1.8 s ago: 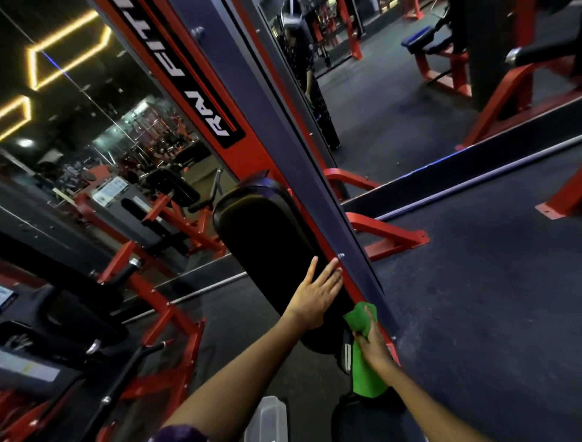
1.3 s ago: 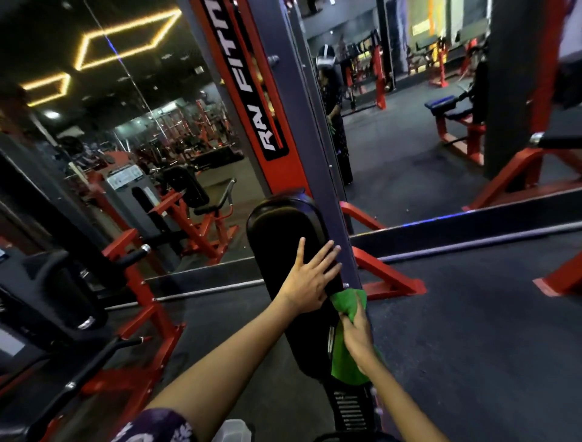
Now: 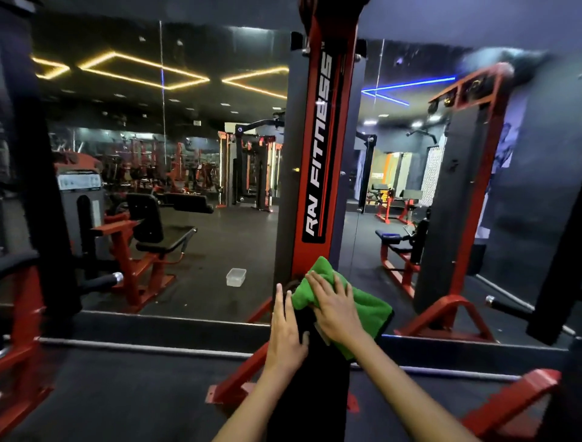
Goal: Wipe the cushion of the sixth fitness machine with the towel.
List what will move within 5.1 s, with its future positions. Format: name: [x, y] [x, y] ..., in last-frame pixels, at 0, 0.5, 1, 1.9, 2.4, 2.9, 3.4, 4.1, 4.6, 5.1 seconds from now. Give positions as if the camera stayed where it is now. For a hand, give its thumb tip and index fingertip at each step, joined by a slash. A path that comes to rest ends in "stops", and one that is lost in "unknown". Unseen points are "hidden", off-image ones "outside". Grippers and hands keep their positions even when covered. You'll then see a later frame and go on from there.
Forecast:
green towel: [344, 305] [319, 304] [306, 328] [302, 349] [298, 385] [296, 425] outside outside outside outside
left hand: [307, 333]/[289, 290] [299, 379]/[268, 338] [300, 441]/[263, 391] outside/[261, 434] outside outside outside outside outside outside
right hand: [313, 301]/[308, 267] [290, 330]/[283, 293] [288, 363]/[277, 329] [277, 374]/[273, 342] [276, 407]/[270, 381] outside/[265, 417] outside outside outside outside

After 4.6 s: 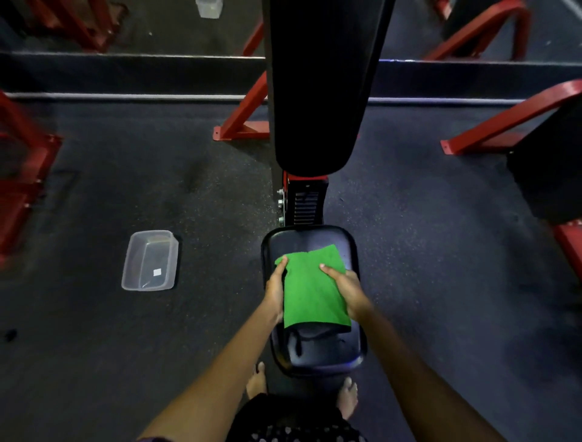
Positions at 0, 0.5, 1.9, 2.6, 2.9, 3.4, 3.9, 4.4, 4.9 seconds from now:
green towel: [314, 287] [339, 356] [345, 353] [351, 324] [352, 317] [331, 319] [316, 314] [308, 317] [346, 324]
left hand: [291, 256]/[308, 271] [325, 364]/[308, 356] [269, 376]/[272, 350] [330, 337]/[301, 316] [331, 339]/[296, 320] [255, 355]/[261, 337] [330, 374]/[269, 333] [315, 370]/[260, 341] [313, 322]/[280, 301]
right hand: [319, 270]/[317, 271] [360, 366]/[364, 334] [326, 379]/[306, 358] [321, 325]/[313, 303] [321, 311]/[317, 288] [297, 322]/[288, 299] [282, 321]/[272, 300] [278, 333]/[267, 311] [319, 345]/[305, 316]

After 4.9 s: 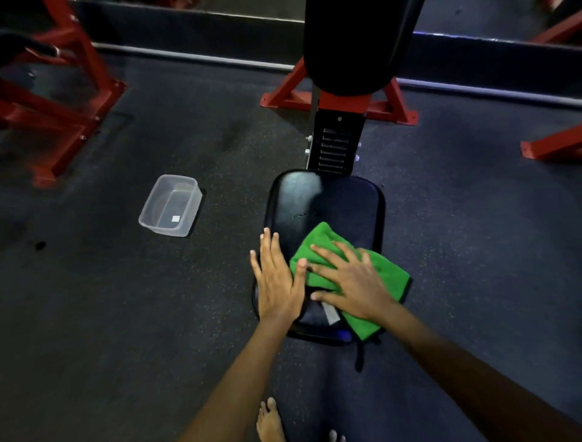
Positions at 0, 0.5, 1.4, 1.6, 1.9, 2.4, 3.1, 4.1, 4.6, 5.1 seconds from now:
green towel: [350, 278] [366, 273] [372, 243] [356, 222] [371, 218] [351, 207] [314, 202] [366, 204] [357, 214] [359, 221]
left hand: [306, 255]/[275, 232] [322, 259]/[292, 232] [322, 257]/[291, 234] [321, 257]/[292, 234] [322, 255]/[292, 235] [320, 256]/[292, 237] [320, 256]/[294, 242] [323, 256]/[291, 236] [323, 258]/[287, 237] [321, 258]/[285, 237]
right hand: [310, 292]/[301, 259] [333, 263]/[330, 238] [344, 232]/[344, 210] [322, 215]/[322, 193] [341, 209]/[343, 188] [316, 201]/[316, 182] [282, 208]/[274, 186] [335, 193]/[345, 173] [323, 211]/[325, 188] [322, 220]/[329, 196]

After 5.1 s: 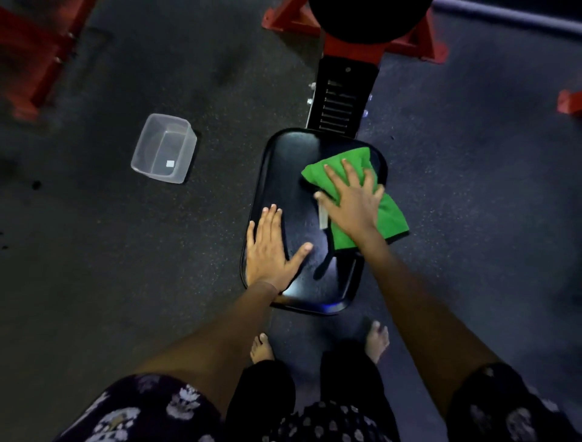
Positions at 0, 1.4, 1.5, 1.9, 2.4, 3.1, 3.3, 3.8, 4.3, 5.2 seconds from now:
green towel: [356, 197] [338, 161] [331, 171] [363, 167] [372, 204] [371, 204] [380, 189] [373, 196] [362, 237] [352, 309]
left hand: [310, 239]/[277, 210] [327, 202]/[283, 182] [328, 203]/[282, 184] [331, 203]/[290, 182] [338, 218]/[319, 203] [334, 233]/[329, 210] [338, 234]/[331, 211] [337, 232]/[329, 212] [335, 229]/[335, 220] [255, 273]/[265, 249]
right hand: [317, 194]/[327, 165] [300, 170]/[295, 144] [302, 187]/[287, 162] [332, 166]/[335, 138] [352, 193]/[365, 167] [360, 192]/[377, 166] [361, 180]/[376, 152] [357, 190]/[369, 162] [352, 228]/[371, 202] [340, 329]/[315, 313]

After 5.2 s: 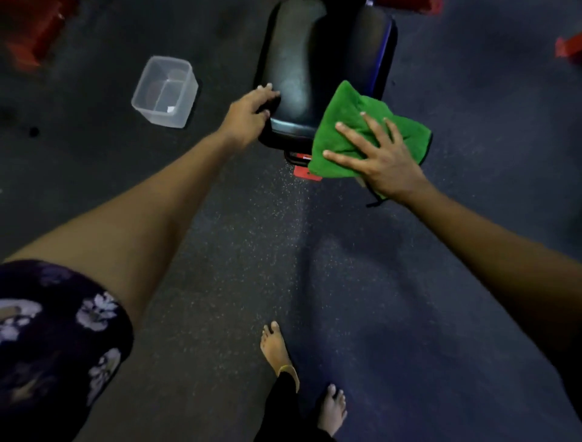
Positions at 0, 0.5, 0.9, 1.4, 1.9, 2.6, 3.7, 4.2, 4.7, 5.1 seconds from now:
green towel: [366, 138] [361, 134] [304, 115] [284, 77] [287, 54] [286, 30] [303, 3] [316, 4] [340, 6] [354, 59]
left hand: [262, 113]/[273, 91] [253, 112]/[267, 97] [215, 116]/[229, 111] [267, 106]/[242, 116] [242, 85]/[233, 106] [246, 75]/[225, 99] [246, 71]/[230, 100] [248, 89]/[231, 103] [245, 88]/[229, 102] [250, 80]/[231, 99]
right hand: [354, 170]/[327, 151] [351, 160]/[318, 147] [271, 131]/[245, 103] [243, 80]/[246, 73] [254, 72]/[246, 59] [247, 51]/[244, 49] [269, 10]/outside [283, 14]/outside [310, 20]/outside [318, 57]/[324, 30]

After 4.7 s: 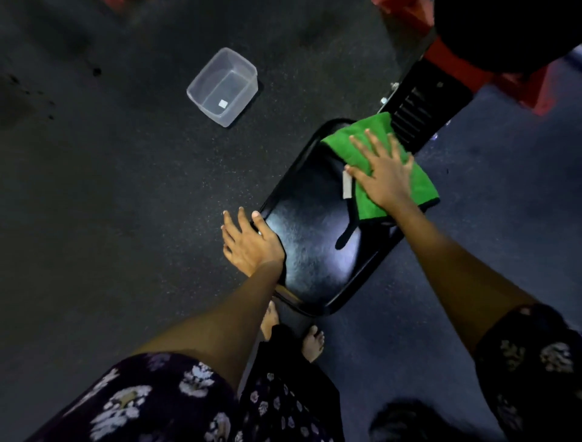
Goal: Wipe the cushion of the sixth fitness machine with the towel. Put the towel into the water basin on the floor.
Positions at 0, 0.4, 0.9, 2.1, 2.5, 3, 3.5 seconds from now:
green towel: [382, 166] [363, 232] [271, 335] hidden hidden outside outside
left hand: [251, 215]/[237, 209] [258, 212]/[240, 208] [256, 313]/[284, 325] unknown
right hand: [347, 166]/[355, 135] [330, 216]/[351, 189] [255, 308]/[265, 280] unknown

